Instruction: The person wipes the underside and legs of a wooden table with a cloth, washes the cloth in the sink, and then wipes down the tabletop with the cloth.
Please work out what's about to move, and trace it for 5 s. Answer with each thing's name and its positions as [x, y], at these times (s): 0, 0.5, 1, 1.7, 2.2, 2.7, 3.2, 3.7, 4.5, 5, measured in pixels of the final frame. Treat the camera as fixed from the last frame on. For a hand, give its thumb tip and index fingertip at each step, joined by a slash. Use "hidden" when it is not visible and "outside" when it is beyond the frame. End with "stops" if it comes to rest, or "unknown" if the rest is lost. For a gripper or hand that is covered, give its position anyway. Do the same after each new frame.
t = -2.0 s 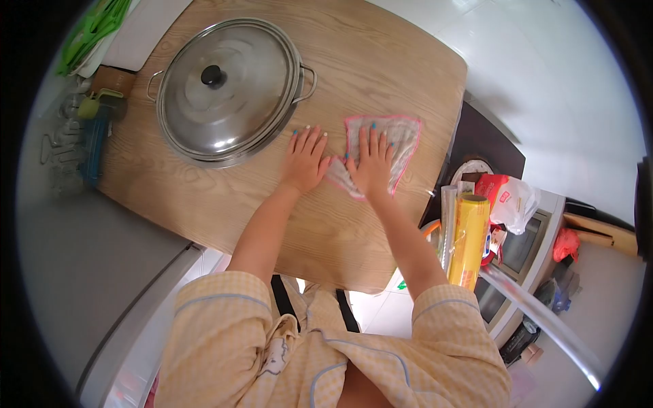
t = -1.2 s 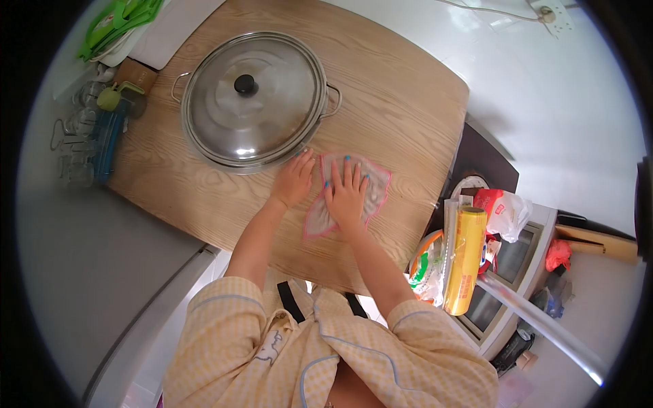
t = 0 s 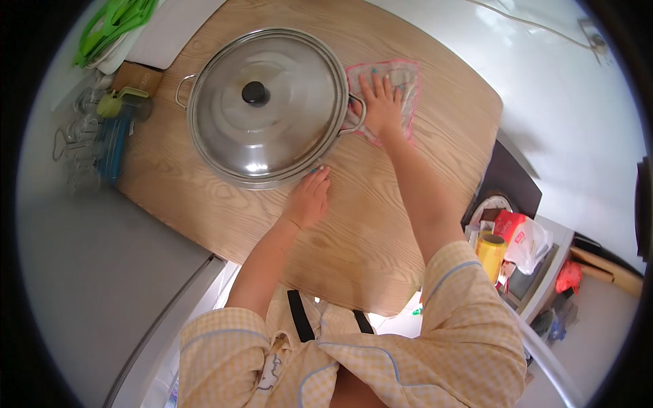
gray cloth with pink trim: [385, 100] [396, 237] [388, 272] [459, 172] [482, 112] [449, 79] [394, 51] [470, 96] [388, 217] [381, 236]
left hand: [325, 194]/[328, 182] [327, 197]/[333, 181] [374, 159]/[381, 142] [372, 151]/[379, 130] stops
right hand: [357, 102]/[363, 75] [375, 237]/[391, 217] [367, 269]/[391, 252] [452, 158]/[475, 150] [484, 98]/[500, 99] [434, 60]/[456, 58] [378, 48]/[376, 30] [466, 86]/[475, 76] [361, 229]/[374, 205] [364, 233]/[381, 213]

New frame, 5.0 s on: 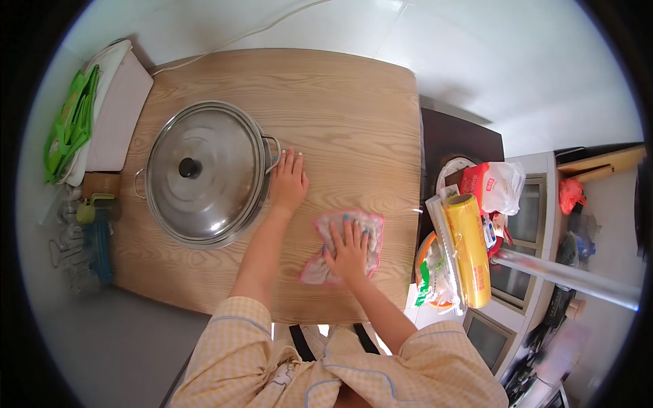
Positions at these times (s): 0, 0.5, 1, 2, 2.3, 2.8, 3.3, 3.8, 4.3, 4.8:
gray cloth with pink trim: [345, 246] [339, 86] [339, 80] [335, 81] [286, 65] [186, 83] [278, 83] [322, 158] [302, 145] [235, 84]
left hand: [302, 174]/[299, 155] [301, 173]/[298, 154] [298, 171]/[301, 154] [374, 88]/[370, 69] [301, 66]/[301, 52] [206, 64]/[188, 66] [316, 68]/[291, 61] [356, 163]/[345, 142] [329, 131]/[327, 112] [249, 62]/[235, 60]
right hand: [327, 250]/[333, 225] [318, 80]/[330, 63] [375, 96]/[389, 84] [376, 109]/[390, 97] stops

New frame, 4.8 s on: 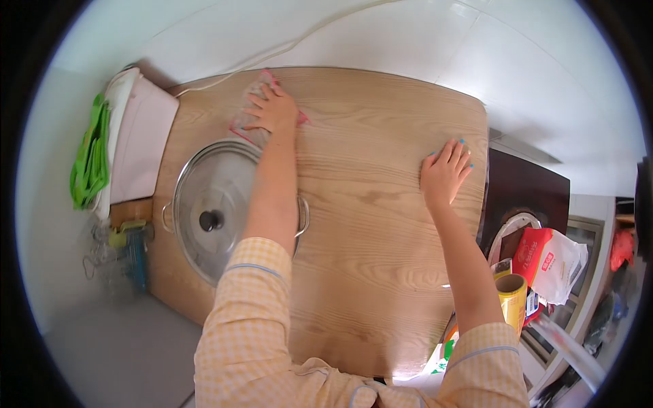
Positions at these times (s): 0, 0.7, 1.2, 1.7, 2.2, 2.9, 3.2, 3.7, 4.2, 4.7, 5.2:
gray cloth with pink trim: [266, 109] [292, 104] [377, 165] [368, 293] [363, 210] [305, 92] [241, 91] [198, 106] [242, 105] [341, 109] [265, 94]
left hand: [277, 87]/[261, 84] [324, 78]/[308, 65] [412, 182]/[418, 160] [381, 321]/[390, 305] [385, 224]/[383, 194] [307, 99]/[319, 79] [237, 97]/[243, 79] [202, 98]/[194, 88] [261, 81]/[237, 89] [362, 132]/[371, 108] [261, 107]/[269, 86]

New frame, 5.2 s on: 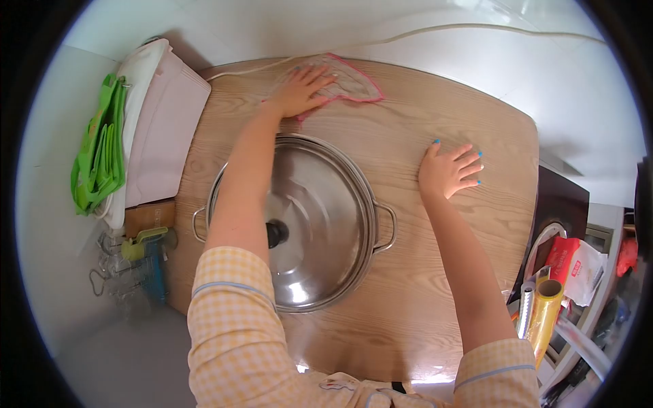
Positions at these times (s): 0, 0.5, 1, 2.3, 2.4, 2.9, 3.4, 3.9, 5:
gray cloth with pink trim: [322, 86] [232, 101] [199, 185] [407, 100] [411, 99] [270, 96] [201, 168] [191, 242] [395, 344]
left hand: [325, 100]/[335, 78] [235, 110]/[233, 91] [206, 205]/[201, 183] [414, 125]/[438, 115] [428, 132]/[448, 116] [271, 108]/[277, 86] [205, 183]/[201, 162] [203, 253]/[189, 237] [418, 354]/[425, 336]

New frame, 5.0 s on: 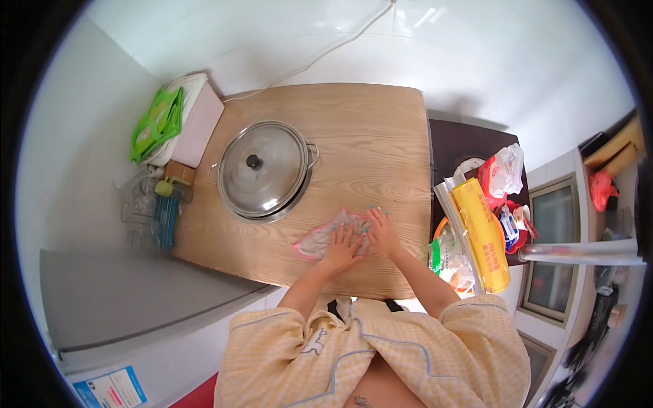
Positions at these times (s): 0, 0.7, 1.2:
gray cloth with pink trim: [335, 236] [361, 192] [349, 120]
left hand: [361, 256]/[361, 234] [353, 193]/[350, 178] [349, 116]/[340, 109]
right hand: [370, 230]/[369, 211] [357, 184]/[371, 168] [346, 111]/[346, 97]

